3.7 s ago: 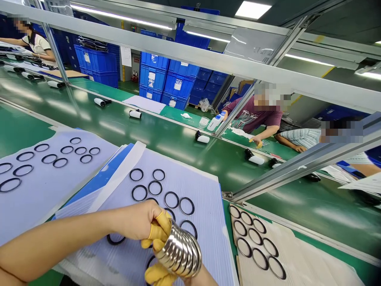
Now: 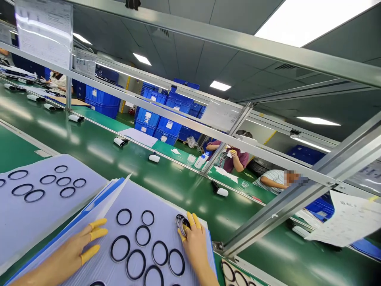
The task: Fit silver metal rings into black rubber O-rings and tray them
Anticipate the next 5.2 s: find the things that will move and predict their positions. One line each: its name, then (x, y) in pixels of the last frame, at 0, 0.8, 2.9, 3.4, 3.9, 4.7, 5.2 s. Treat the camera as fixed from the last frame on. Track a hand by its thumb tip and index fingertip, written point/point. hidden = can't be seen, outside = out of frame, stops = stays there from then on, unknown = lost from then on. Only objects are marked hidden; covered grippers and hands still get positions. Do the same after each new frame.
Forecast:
stack of silver metal rings: (183, 225) (191, 224) hidden (184, 223) (168, 198) (135, 186) (118, 188)
left hand: (95, 245)/(108, 234) (146, 237)/(142, 236) (166, 217)/(166, 211) (114, 207)/(122, 200) (68, 233)/(84, 216) (40, 262)/(57, 242) (41, 261)/(56, 243)
right hand: (180, 229)/(181, 233) (184, 226)/(185, 221) unknown

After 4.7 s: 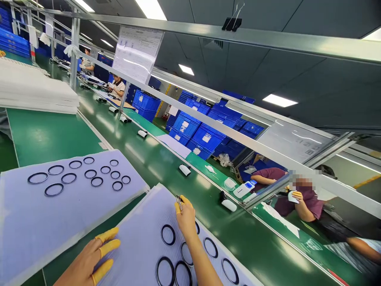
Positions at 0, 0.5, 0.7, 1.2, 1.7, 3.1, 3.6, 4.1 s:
stack of silver metal rings: (180, 203) (164, 201) (162, 205) (188, 222) (195, 228) hidden hidden hidden
left hand: (106, 256)/(119, 242) (110, 258)/(119, 244) (108, 258)/(119, 243) (107, 260)/(118, 247) (148, 245)/(157, 243) outside outside outside
right hand: (175, 204)/(175, 203) (158, 204)/(160, 201) (158, 208)/(160, 204) (182, 219)/(176, 221) (192, 235)/(187, 235) outside outside outside

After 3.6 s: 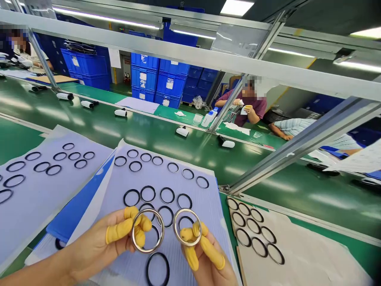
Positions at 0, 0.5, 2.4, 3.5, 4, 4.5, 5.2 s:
stack of silver metal rings: (187, 227) (174, 247) hidden (199, 226) (200, 228) stops
left hand: (137, 217)/(147, 223) (136, 221)/(145, 228) (159, 207)/(163, 209) (166, 210)/(167, 221) (163, 218)/(160, 228) (145, 207)/(148, 207) (151, 207)/(152, 212)
right hand: (204, 237)/(194, 234) (188, 244)/(183, 234) unknown

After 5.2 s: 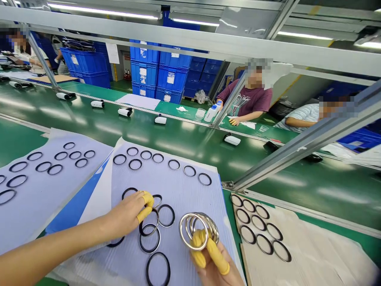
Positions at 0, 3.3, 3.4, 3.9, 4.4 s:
stack of silver metal rings: (199, 230) (177, 252) (174, 257) (158, 266) (160, 268)
left hand: (148, 206)/(149, 211) (158, 232)/(153, 240) (156, 241)/(157, 236) (156, 257)/(165, 258) (159, 260)/(168, 265)

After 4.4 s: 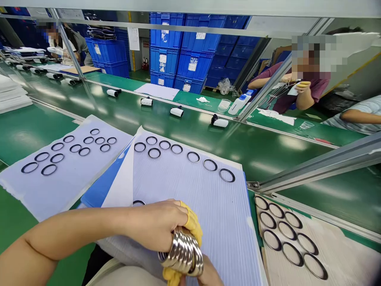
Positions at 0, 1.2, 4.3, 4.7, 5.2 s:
stack of silver metal rings: (182, 253) (187, 260) outside outside outside
left hand: (183, 246)/(193, 253) (185, 245)/(203, 254) (205, 261)/(212, 257) outside (221, 285)/outside
right hand: outside/(164, 285) outside/(156, 251) (204, 285)/(183, 285) (191, 267)/(187, 249) (189, 283)/(196, 234)

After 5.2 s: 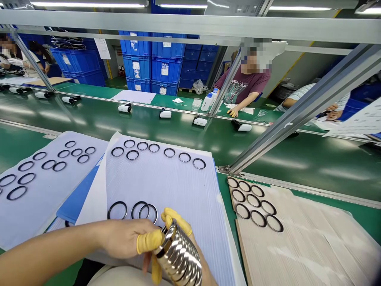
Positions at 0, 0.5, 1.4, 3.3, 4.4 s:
stack of silver metal rings: (179, 257) (169, 248) (174, 249) (178, 248) (173, 248)
left hand: (164, 234)/(160, 285) (165, 243)/(164, 253) (150, 246)/(136, 247) (173, 245)/(160, 249) (151, 234)/(149, 252)
right hand: (160, 255)/(166, 214) (156, 257)/(168, 208) (163, 283)/(151, 251) (160, 268)/(163, 210) outside/(149, 244)

